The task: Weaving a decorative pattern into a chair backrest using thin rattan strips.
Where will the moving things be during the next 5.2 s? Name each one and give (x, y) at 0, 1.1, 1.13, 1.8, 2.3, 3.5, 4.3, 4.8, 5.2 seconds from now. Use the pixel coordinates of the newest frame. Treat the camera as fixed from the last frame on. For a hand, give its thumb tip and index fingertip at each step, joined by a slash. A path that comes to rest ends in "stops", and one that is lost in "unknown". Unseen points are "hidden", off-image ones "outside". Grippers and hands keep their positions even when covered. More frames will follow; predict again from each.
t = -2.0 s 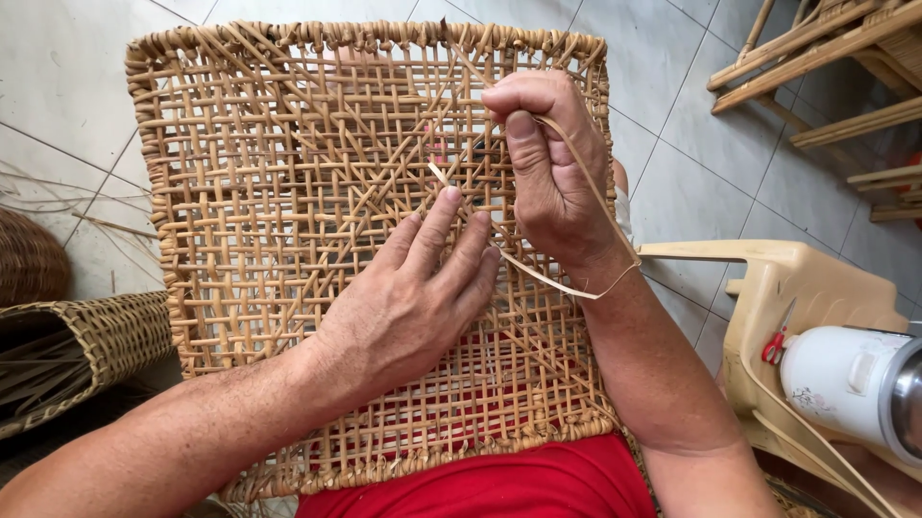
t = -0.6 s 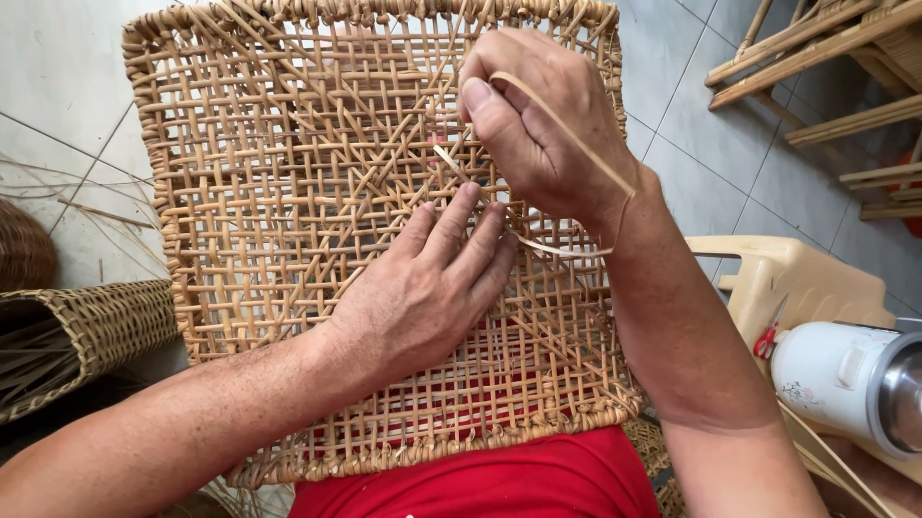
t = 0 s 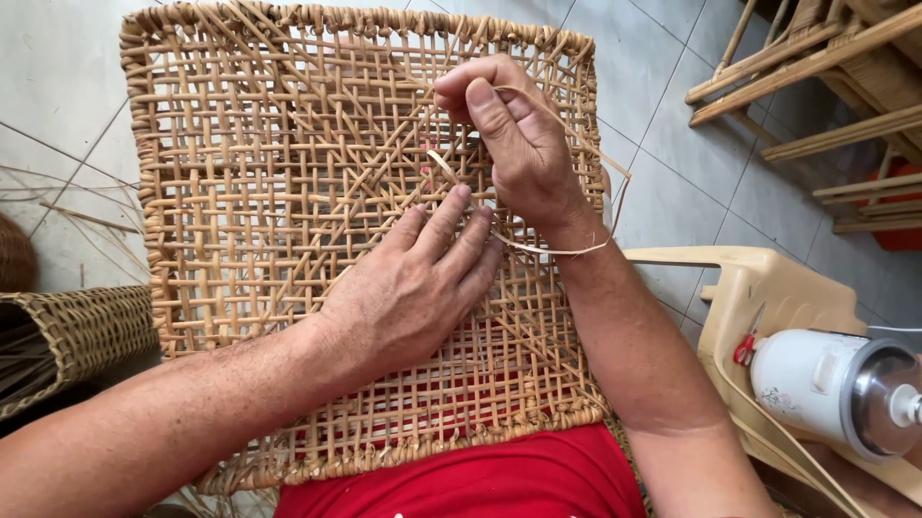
woven rattan chair backrest: (367, 242) (361, 238) (361, 237) (371, 233) (375, 231) (384, 228) stops
thin rattan strip: (605, 245) (613, 249) (613, 245) (378, 105) (311, 68) (288, 61) stops
left hand: (473, 300)/(500, 242) (461, 295)/(501, 243) (460, 293)/(501, 242) (345, 74)/(337, 67) (385, 86)/(363, 76) (354, 56)/(330, 53) (351, 57)/(328, 56) stops
right hand: (475, 89)/(441, 93) (554, 46)/(531, 29) (569, 38)/(547, 19) (431, 129)/(458, 23) (449, 128)/(443, 51) (443, 137)/(435, 57) (463, 129)/(433, 61) (459, 128)/(431, 67) (462, 126)/(430, 70)

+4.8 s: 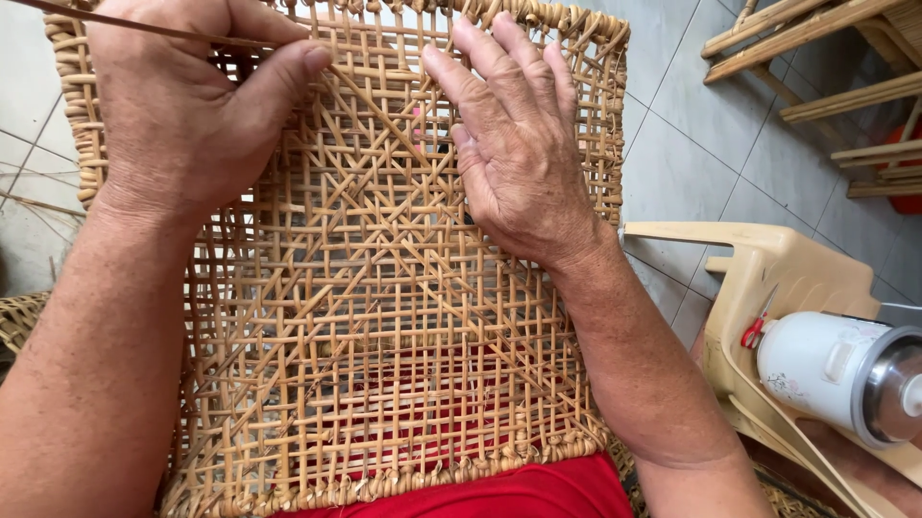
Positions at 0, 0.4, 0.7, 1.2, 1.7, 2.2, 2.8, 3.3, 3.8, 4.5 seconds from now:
woven rattan chair backrest: (369, 245) (368, 246) (368, 242) (365, 242) (365, 231) (363, 230) (363, 247) (370, 255) (353, 263) (358, 261)
thin rattan strip: (252, 43) (250, 44) (252, 44) (249, 56) (290, 274) (289, 277) (319, 70) (320, 55) (357, 78) (356, 55)
left hand: (327, 36)/(303, 39) (326, 37)/(302, 38) (325, 38)/(299, 38) (327, 49)/(300, 54) (365, 297)/(358, 278) (378, 304)/(371, 296) (331, 35)/(297, 44) (319, 29)/(293, 37) (371, 36)/(360, 24) (386, 69)/(356, 53)

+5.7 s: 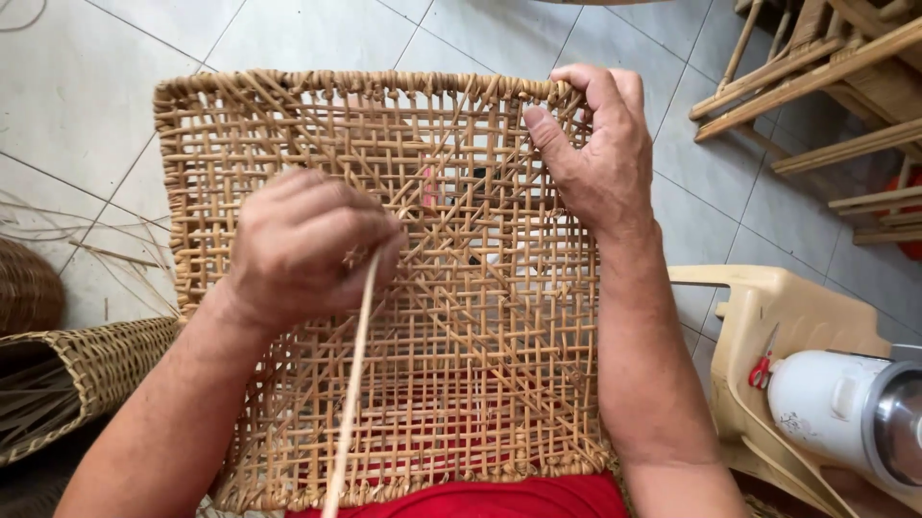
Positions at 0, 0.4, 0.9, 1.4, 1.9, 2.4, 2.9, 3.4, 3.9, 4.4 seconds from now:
woven rattan chair backrest: (396, 285) (396, 290) (388, 286) (381, 278) (380, 276) (381, 276) (380, 278) (380, 276) (382, 276) (396, 255)
thin rattan strip: (366, 302) (298, 247) (307, 322) (305, 329) (307, 326) (309, 325) (309, 324) (309, 323) (306, 321) (318, 290)
left hand: (404, 235)/(386, 240) (375, 220)/(356, 238) (398, 285)/(377, 287) (396, 285)/(377, 290) (396, 285)/(376, 291) (396, 284)/(375, 291) (395, 282)/(373, 293) (392, 280)/(374, 292) (401, 291)/(381, 290) (405, 265)/(381, 272)

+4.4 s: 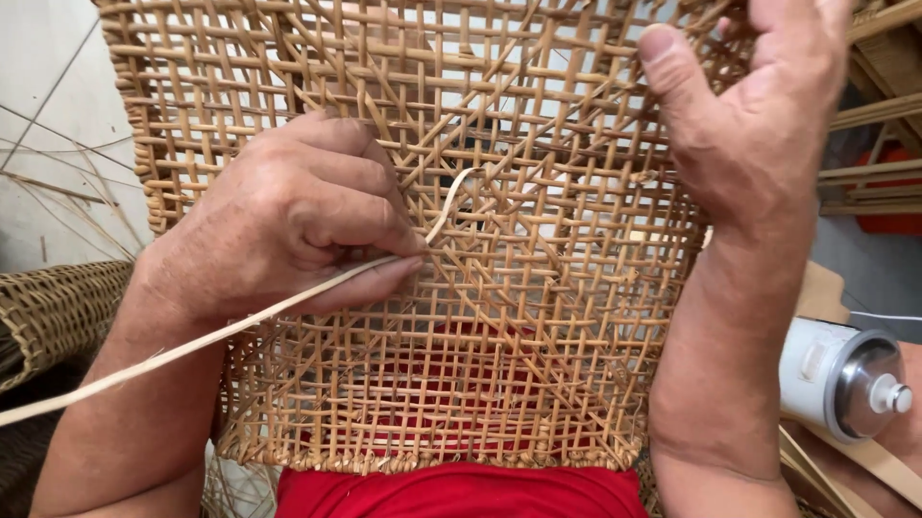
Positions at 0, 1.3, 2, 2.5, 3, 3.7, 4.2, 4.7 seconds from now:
woven rattan chair backrest: (425, 216) (425, 213) (427, 231) (418, 255) (387, 320) (404, 296) (400, 279) (398, 276)
thin rattan strip: (320, 288) (324, 285) (305, 58) (415, 77) (431, 179) (663, 442) (637, 392) (640, 423)
left hand: (438, 262)/(406, 262) (443, 263)/(407, 258) (427, 54)/(390, 62) (405, 49)/(397, 53) (486, 62)/(422, 108) (546, 368)/(555, 352) stops
right hand: (649, 22)/outside (652, 38)/outside (659, 55)/outside (597, 81)/outside (568, 35)/(659, 183) (886, 389)/outside (577, 246)/(539, 188) (644, 171)/(625, 123)

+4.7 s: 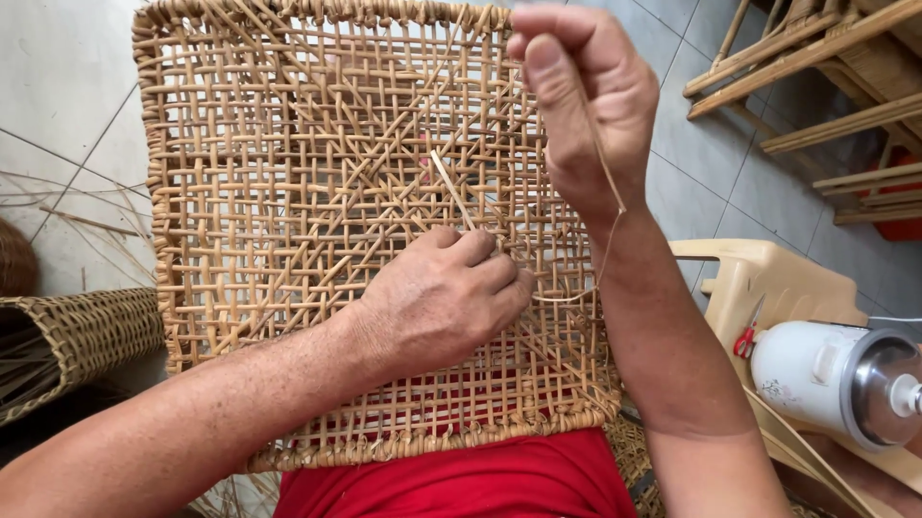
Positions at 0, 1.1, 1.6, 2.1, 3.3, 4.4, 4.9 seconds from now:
thin rattan strip: (596, 285) (598, 301) (597, 257) (346, 50) hidden (683, 325) (647, 274)
left hand: (511, 294)/(523, 278) (514, 294)/(520, 280) (488, 172)/(475, 174) (327, 20)/(304, 13) unknown
right hand: (533, 45)/(517, 26) (513, 96)/(483, 101) (535, 75)/(504, 47) (439, 161)/(442, 151) (484, 121)/(467, 88) (754, 176)/(911, 162) (764, 192)/(861, 207)

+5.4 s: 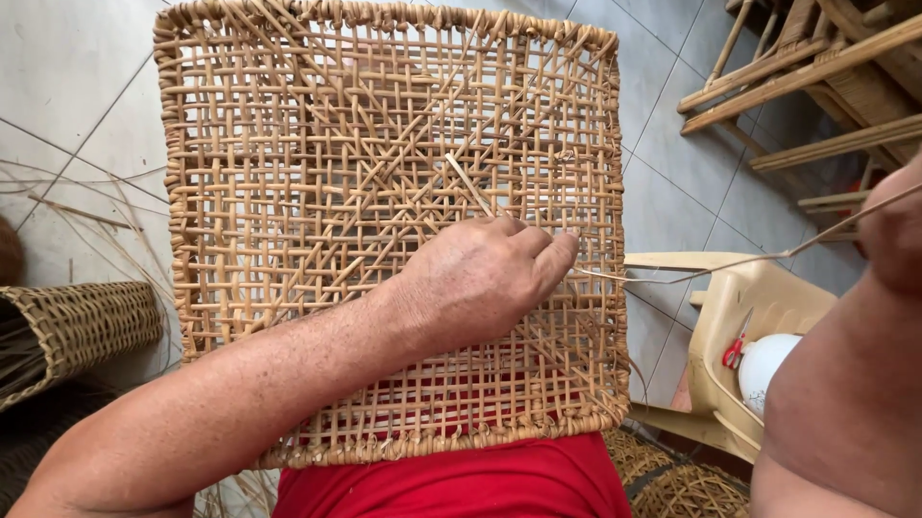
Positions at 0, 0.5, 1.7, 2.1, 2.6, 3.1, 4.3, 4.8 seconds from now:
thin rattan strip: (706, 272) (656, 290) (620, 310) (603, 286) (576, 263) (544, 368) (513, 260) (511, 153)
left hand: (534, 268)/(567, 234) (550, 274)/(577, 242) (432, 244)/(484, 190) (473, 276)/(485, 252) (476, 274)/(489, 252) (433, 332)/(471, 301) (449, 85)/(432, 98) (394, 32)/(387, 41)

